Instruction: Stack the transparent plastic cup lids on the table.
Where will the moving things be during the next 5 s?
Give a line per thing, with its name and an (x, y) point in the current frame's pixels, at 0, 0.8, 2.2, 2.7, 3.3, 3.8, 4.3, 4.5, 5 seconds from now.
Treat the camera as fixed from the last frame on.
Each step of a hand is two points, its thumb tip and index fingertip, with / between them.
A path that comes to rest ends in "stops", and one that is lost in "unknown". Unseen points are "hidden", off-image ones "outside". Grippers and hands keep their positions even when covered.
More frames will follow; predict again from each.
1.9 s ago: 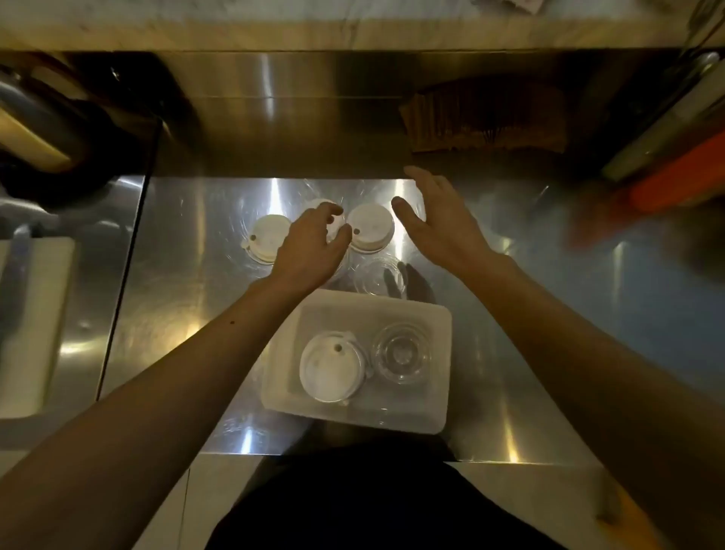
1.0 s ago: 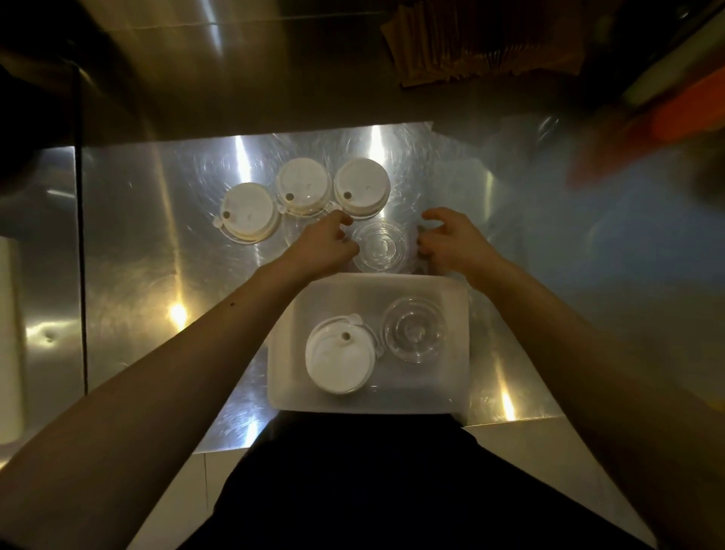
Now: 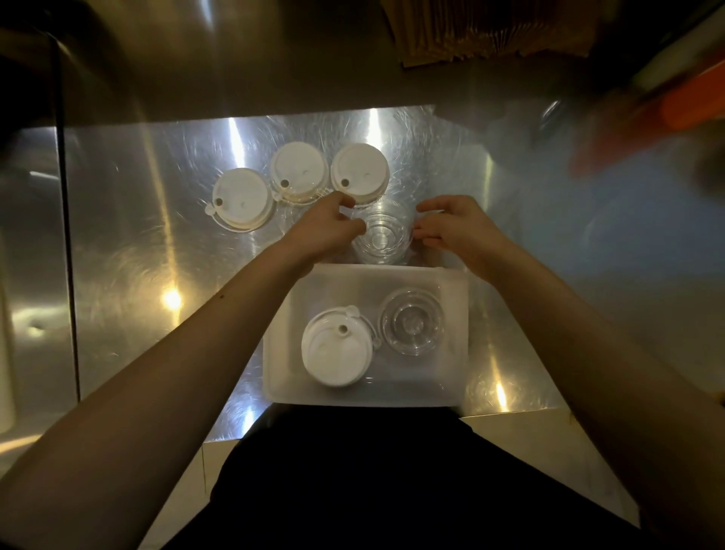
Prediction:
transparent plastic cup lid: (382, 231) (317, 222) (311, 214) (378, 194) (431, 219) (431, 225) (427, 225) (430, 232) (430, 232)
transparent plastic cup lid: (304, 224) (304, 224) (304, 218) (377, 198) (434, 223) (433, 229) stops
left hand: (361, 223)/(354, 203) (290, 221)/(289, 209) (282, 216)/(278, 201) (341, 198)/(343, 179) (399, 230)/(410, 227) (399, 237)/(415, 232) (398, 226)/(397, 207) (397, 216)/(382, 195) (372, 212)/(371, 205)
right hand: (422, 232)/(418, 214) (360, 212)/(359, 219) (345, 212)/(345, 219) (415, 208)/(417, 212) (464, 230)/(461, 235) (463, 232)/(465, 241) (462, 228)/(457, 223) (463, 217)/(465, 197) (434, 176)/(434, 151)

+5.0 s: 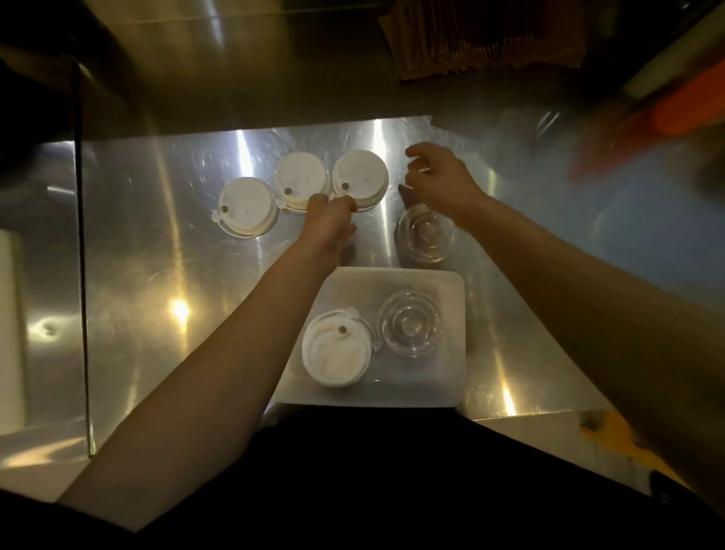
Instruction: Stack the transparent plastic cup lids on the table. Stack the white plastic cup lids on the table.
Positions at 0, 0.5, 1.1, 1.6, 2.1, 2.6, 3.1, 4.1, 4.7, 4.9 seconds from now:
white plastic cup lid: (360, 177) (339, 171) (333, 183) (306, 176) (271, 179) (266, 175) (270, 179) (234, 189) stops
white plastic cup lid: (246, 205) (246, 205) (246, 205) (246, 205) (246, 205) (246, 205) (246, 205) (246, 205) (246, 205) (230, 206)
left hand: (352, 212)/(351, 206) (326, 212)/(321, 204) (324, 217)/(323, 203) (288, 205)/(281, 194) (274, 208)/(265, 197) (276, 207)/(266, 194) (277, 214)/(278, 201) (204, 233)/(199, 213) (163, 217)/(155, 221) (164, 200)/(170, 207)
right hand: (409, 173)/(408, 150) (367, 150)/(357, 137) (365, 163)/(354, 150) (341, 162)/(331, 147) (310, 166)/(300, 149) (302, 172)/(295, 152) (308, 179)/(301, 153) (284, 186)/(276, 161) (245, 207)/(239, 186) (243, 212)/(238, 192)

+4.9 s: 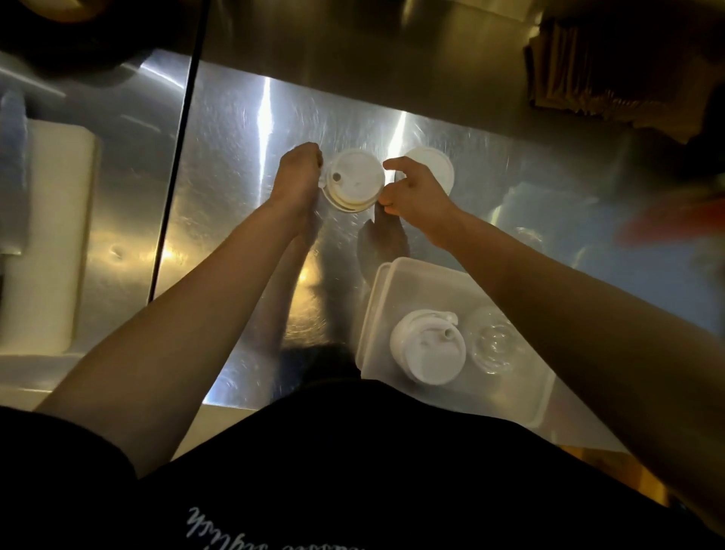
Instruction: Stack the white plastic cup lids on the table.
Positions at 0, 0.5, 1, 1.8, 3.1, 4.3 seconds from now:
white plastic cup lid: (352, 178) (352, 177) (406, 159) (429, 176) (425, 185) (423, 194)
left hand: (316, 154)/(325, 164) (321, 149)/(329, 158) (374, 149)/(379, 134) (404, 183)/(418, 167) (400, 198)/(409, 181) (398, 199)/(385, 177)
right hand: (385, 194)/(381, 171) (387, 190)/(387, 168) (447, 180)/(442, 157) (460, 186)/(458, 168) (449, 200)/(450, 177) (464, 208)/(466, 186)

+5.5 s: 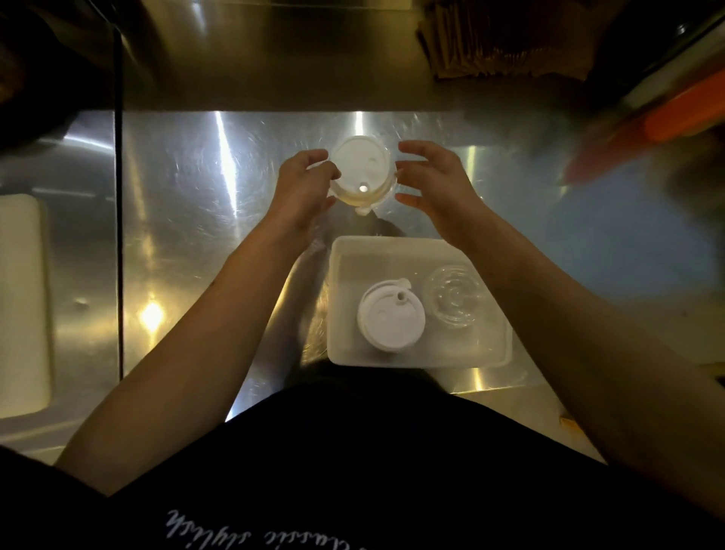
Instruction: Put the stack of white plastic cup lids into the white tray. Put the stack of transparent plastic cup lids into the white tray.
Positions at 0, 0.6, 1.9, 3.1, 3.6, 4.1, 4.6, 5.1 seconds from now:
white plastic cup lid: (362, 203) (392, 255) (404, 348) hidden hidden hidden hidden hidden
white plastic cup lid: (361, 167) (390, 222) (398, 311) (395, 320) stops
left hand: (335, 174)/(329, 156) (365, 240)/(350, 212) (388, 331)/(373, 299) (388, 292)/(372, 259) (442, 205)/(427, 184) (454, 197)/(435, 184) (456, 209)/(438, 196) (448, 210)/(442, 200)
right hand: (401, 175)/(400, 151) (440, 240)/(431, 207) (437, 342)/(429, 308) (451, 307)/(449, 274) (491, 234)/(497, 208) (497, 216)/(502, 200) (490, 219)/(496, 206) (484, 219)/(486, 208)

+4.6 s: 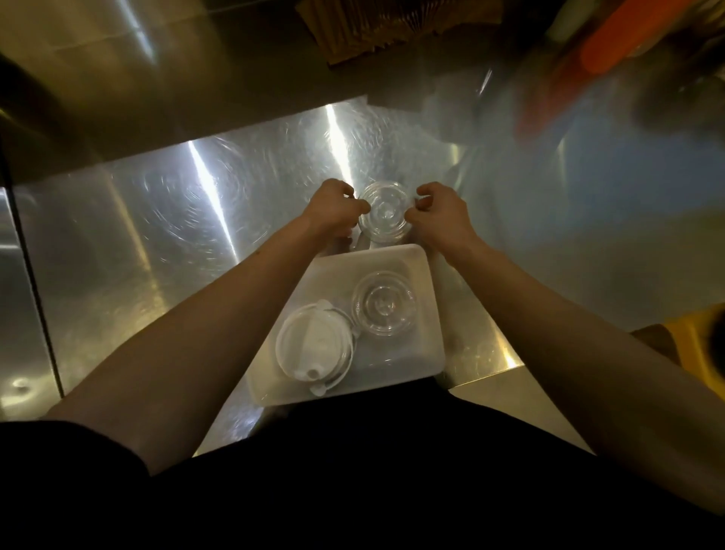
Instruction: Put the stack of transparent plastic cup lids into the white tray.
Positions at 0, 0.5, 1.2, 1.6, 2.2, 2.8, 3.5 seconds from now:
transparent plastic cup lid: (385, 210) (382, 209) (379, 189) (371, 231) (382, 307) (381, 310) (379, 324)
transparent plastic cup lid: (385, 212) (382, 212) (379, 192) (371, 236) (381, 311) (381, 313) (379, 326)
left hand: (368, 210)/(353, 197) (363, 212)/(357, 201) (353, 195)/(345, 177) (341, 233)/(337, 208) (359, 287)/(363, 263) (359, 293)/(366, 268) (361, 295)/(368, 275)
right hand: (410, 211)/(418, 193) (406, 211)/(410, 196) (412, 192)/(413, 171) (408, 244)/(411, 219) (410, 333)/(416, 307) (392, 340)/(404, 313) (392, 336)/(407, 294)

